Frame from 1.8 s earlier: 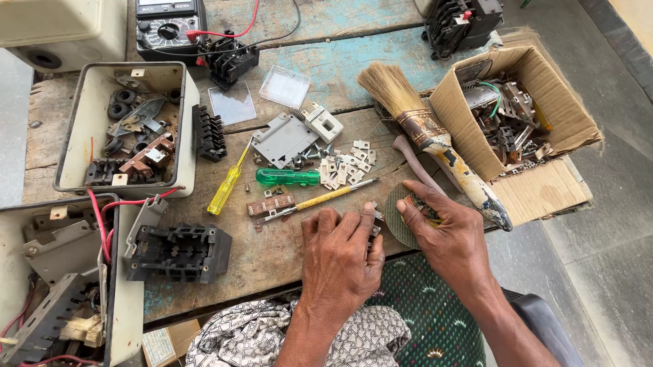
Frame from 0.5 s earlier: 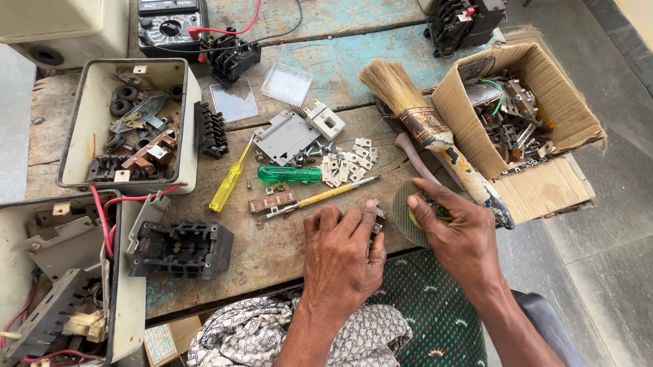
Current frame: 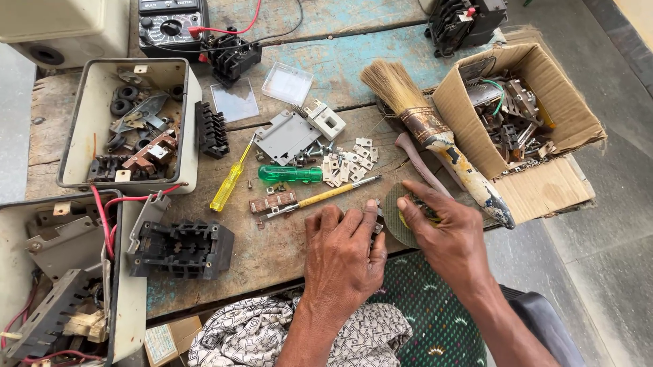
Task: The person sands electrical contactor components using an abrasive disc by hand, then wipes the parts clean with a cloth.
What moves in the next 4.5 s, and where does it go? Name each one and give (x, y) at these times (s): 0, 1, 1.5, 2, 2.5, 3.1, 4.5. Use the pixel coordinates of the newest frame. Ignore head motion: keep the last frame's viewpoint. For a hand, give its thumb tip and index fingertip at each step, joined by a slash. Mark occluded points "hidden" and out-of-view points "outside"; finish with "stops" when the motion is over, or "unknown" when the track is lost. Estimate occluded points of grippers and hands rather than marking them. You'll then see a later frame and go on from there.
round abrasive disc with yellow label: (412, 214) (422, 216) (426, 223) (402, 210) (397, 202) (400, 217) (424, 217)
left hand: (384, 239)/(370, 203) (382, 239)/(370, 204) (374, 245)/(368, 211) stops
right hand: (403, 209)/(407, 187) (414, 210)/(417, 189) (417, 217)/(420, 190) (394, 201)/(399, 177) (389, 194)/(396, 177) (391, 204)/(396, 184) (420, 206)/(423, 182)

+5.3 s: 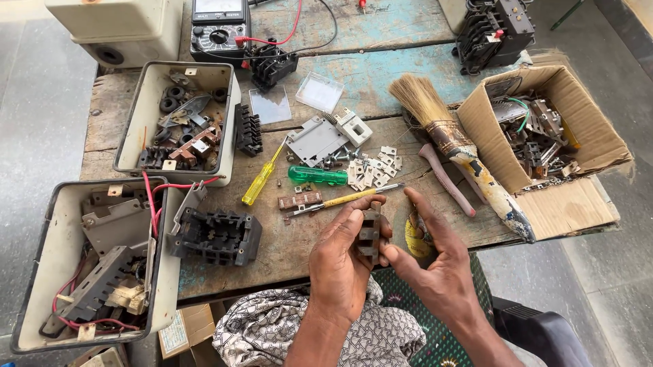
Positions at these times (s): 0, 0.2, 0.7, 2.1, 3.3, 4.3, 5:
round abrasive disc with yellow label: (419, 234) (408, 237) (397, 223) (395, 218) (390, 216) (391, 211) (393, 198)
left hand: (352, 210)/(379, 198) (351, 210)/(373, 197) (351, 211)/(375, 199) (356, 219)/(377, 212) (350, 212)/(373, 225) stops
right hand: (387, 253)/(410, 193) (378, 256)/(411, 195) (374, 237)/(394, 189) (372, 233)/(389, 184) (370, 231)/(383, 182) (373, 225)/(386, 178) (375, 212)/(391, 167)

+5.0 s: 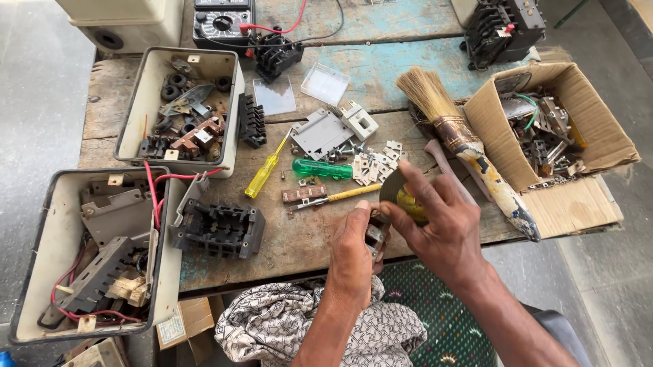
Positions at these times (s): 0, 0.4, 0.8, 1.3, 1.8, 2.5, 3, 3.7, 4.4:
round abrasive disc with yellow label: (404, 197) (401, 213) (406, 202) (402, 211) (441, 209) (397, 205) (396, 231) (392, 212) (392, 226)
left hand: (358, 208)/(379, 224) (360, 205)/(385, 219) (357, 206)/(384, 220) (360, 203)/(384, 225) (354, 202)/(390, 203) (339, 199)/(388, 201) (335, 199)/(390, 209) stops
right hand: (384, 210)/(403, 164) (379, 226)/(399, 178) (386, 217)/(405, 171) (381, 224)/(397, 174) (421, 212)/(447, 171) (380, 218)/(397, 175) (376, 241)/(394, 195) (376, 225)/(390, 183) (374, 236)/(390, 191)

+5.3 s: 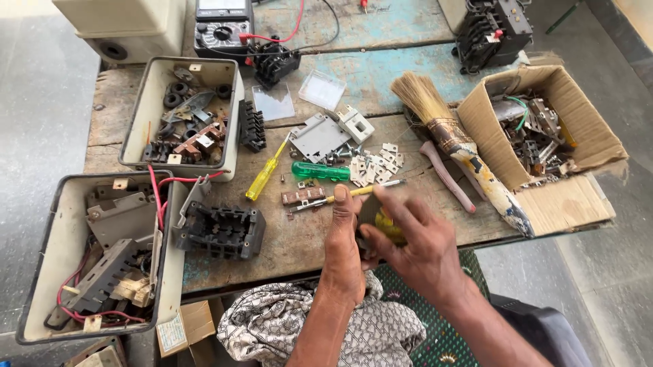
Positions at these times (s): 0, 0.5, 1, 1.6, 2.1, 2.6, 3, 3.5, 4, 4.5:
round abrasive disc with yellow label: (383, 219) (387, 204) (381, 226) (432, 219) (416, 229) (404, 229) (388, 237) (387, 237) (384, 234) (387, 241)
small brown contactor block with metal contacts: (363, 241) (365, 238) (363, 240) (364, 217) (356, 226) (354, 243) stops
left hand: (335, 199)/(382, 212) (336, 201)/(378, 216) (339, 194)/(382, 202) (357, 201)/(362, 184) (353, 223)/(338, 207) (346, 237)/(345, 225) (350, 253)/(344, 228) (351, 255)/(350, 228) stops
right hand: (364, 231)/(375, 187) (371, 217)/(385, 175) (366, 238)/(379, 194) (434, 207)/(431, 196) (400, 233)/(419, 195) (388, 235)/(403, 198) (368, 261)/(388, 198) (371, 265)/(374, 204) (372, 256)/(368, 215) (373, 264)/(367, 224)

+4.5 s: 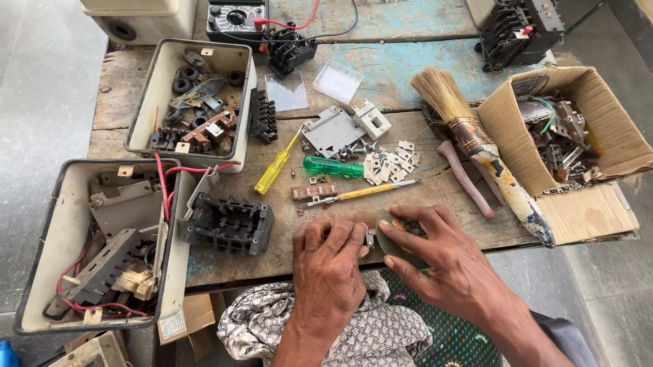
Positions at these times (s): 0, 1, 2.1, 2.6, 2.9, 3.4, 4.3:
round abrasive disc with yellow label: (402, 242) (399, 241) (391, 229) (399, 236) (396, 236) (397, 230) (406, 235)
left hand: (363, 250)/(363, 224) (362, 251)/(361, 225) (361, 249)/(359, 223) (355, 248)/(350, 218) (349, 251)/(350, 218) stops
right hand: (386, 264)/(381, 222) (385, 262)/(378, 223) (384, 251)/(374, 216) (390, 266)/(374, 229) (391, 267)/(371, 232) (395, 262)/(378, 227) (401, 268)/(392, 225)

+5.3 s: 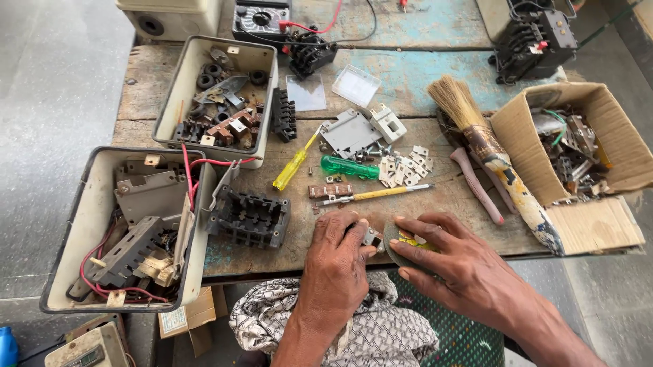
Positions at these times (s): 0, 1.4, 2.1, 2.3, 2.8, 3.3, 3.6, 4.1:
round abrasive disc with yellow label: (410, 244) (410, 244) (408, 248) (409, 248) (409, 267) (402, 273) (400, 270) (403, 275)
left hand: (365, 253)/(364, 223) (363, 252)/(367, 223) (359, 253)/(366, 224) (356, 252)/(367, 223) (367, 271)/(362, 211) (359, 266)/(360, 215) (361, 263)/(360, 215) (356, 265)/(359, 217)
right hand: (403, 278)/(390, 243) (409, 278)/(393, 245) (404, 280)/(391, 249) (410, 283)/(393, 250) (410, 302)/(397, 263) (408, 311)/(392, 272) (402, 307)/(386, 265) (405, 312)/(391, 268)

